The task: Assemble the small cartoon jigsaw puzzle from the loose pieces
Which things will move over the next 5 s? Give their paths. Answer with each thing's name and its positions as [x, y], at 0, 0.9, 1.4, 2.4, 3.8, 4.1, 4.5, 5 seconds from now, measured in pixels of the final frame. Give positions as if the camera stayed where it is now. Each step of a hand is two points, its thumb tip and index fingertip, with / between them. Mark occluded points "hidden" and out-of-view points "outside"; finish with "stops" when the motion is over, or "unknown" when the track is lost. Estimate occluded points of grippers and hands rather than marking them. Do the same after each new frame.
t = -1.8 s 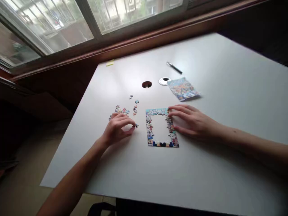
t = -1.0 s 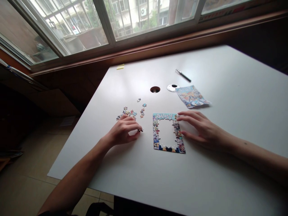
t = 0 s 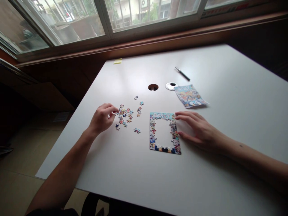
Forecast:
left hand: [112, 113]/[119, 113] [111, 115]/[114, 117] [113, 116]/[115, 117] [110, 112]/[116, 113] [115, 113]/[119, 113] [121, 114]/[125, 113] [134, 115]/[133, 113] [128, 106]/[128, 108]

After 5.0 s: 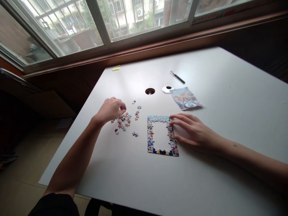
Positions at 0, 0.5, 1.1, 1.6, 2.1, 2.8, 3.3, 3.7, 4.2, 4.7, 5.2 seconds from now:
light blue patterned jigsaw piece: hidden [123, 129] [127, 131] [129, 131] [130, 131] [157, 121] stops
left hand: [126, 110]/[126, 112] [122, 125]/[122, 126] [126, 134]/[125, 133] [126, 132]/[132, 128] [127, 133]/[133, 132] [154, 123]/[157, 122] [154, 124]/[157, 123] [147, 117]/[152, 117] [141, 117]/[150, 119] [146, 124]/[153, 126] [147, 124]/[153, 126]
right hand: [176, 136]/[170, 125] [176, 135]/[170, 125] [177, 136]/[170, 125] [177, 136]/[170, 125] [176, 134]/[171, 125] [160, 124]/[158, 123] [162, 125]/[159, 124] [162, 124]/[162, 125] [162, 125]/[161, 126] [162, 123]/[162, 123] [160, 123]/[161, 124]

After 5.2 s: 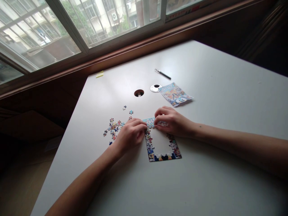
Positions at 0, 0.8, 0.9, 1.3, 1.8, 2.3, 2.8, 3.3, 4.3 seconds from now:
left hand: [143, 130]/[149, 131] [139, 130]/[148, 126] [139, 130]/[148, 127] [143, 129]/[150, 128] [151, 127]/[149, 127] [151, 127]/[149, 129] [150, 127]/[148, 129] [146, 123]/[149, 124] [148, 126]/[148, 127]

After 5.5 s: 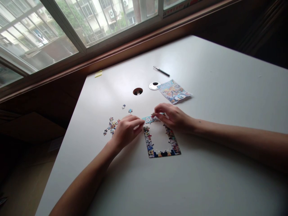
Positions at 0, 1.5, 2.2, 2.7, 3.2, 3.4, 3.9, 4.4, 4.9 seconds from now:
left hand: [142, 124]/[145, 124] [146, 131]/[145, 127] [146, 127]/[147, 127] [144, 126]/[145, 125] [147, 128]/[147, 128] [147, 129]/[147, 128] [146, 130]/[147, 128] [152, 141]/[148, 129] [153, 145]/[147, 130]
right hand: [156, 116]/[156, 115] [155, 121]/[154, 120] [155, 121]/[154, 120] [155, 121]/[154, 120] [156, 121]/[153, 120] [155, 121]/[153, 120] [155, 121]/[153, 120] [155, 122]/[152, 121] [157, 121]/[157, 121]

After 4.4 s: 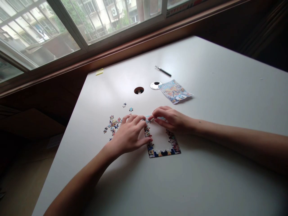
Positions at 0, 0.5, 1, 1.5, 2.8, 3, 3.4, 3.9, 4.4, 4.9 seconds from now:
light blue patterned jigsaw piece: [151, 118] [154, 118] [155, 118] [156, 118] [152, 126] [152, 125] [152, 124] stops
left hand: [152, 139]/[148, 128] [153, 144]/[147, 129] [155, 154]/[152, 122] [156, 152]/[152, 122] [149, 130]/[150, 129] [149, 130]/[150, 129] [146, 128]/[150, 127] [147, 127]/[147, 127] stops
right hand: [156, 121]/[153, 120] [158, 120]/[158, 121] [159, 120]/[159, 120] [159, 119]/[159, 120] [156, 129]/[153, 128] [156, 128]/[155, 127] [157, 126]/[156, 126] [156, 124]/[156, 124] stops

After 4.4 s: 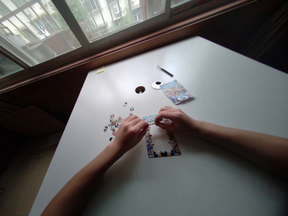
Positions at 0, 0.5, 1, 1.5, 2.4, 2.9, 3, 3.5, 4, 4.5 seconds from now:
left hand: [147, 126]/[147, 128] [147, 126]/[147, 127] [143, 124]/[146, 124] [147, 128]/[148, 129] [145, 130]/[150, 128] [145, 131]/[151, 127] [145, 131]/[151, 127] [145, 129]/[151, 126] [142, 125]/[151, 123] [116, 129]/[120, 128]
right hand: [158, 123]/[157, 124] [158, 123]/[157, 124] [158, 122]/[158, 123] [158, 123]/[157, 123] [156, 123]/[155, 123] [160, 121]/[154, 124] [160, 120]/[154, 125] [161, 120]/[154, 124] [163, 119]/[153, 124] [164, 117]/[156, 117]

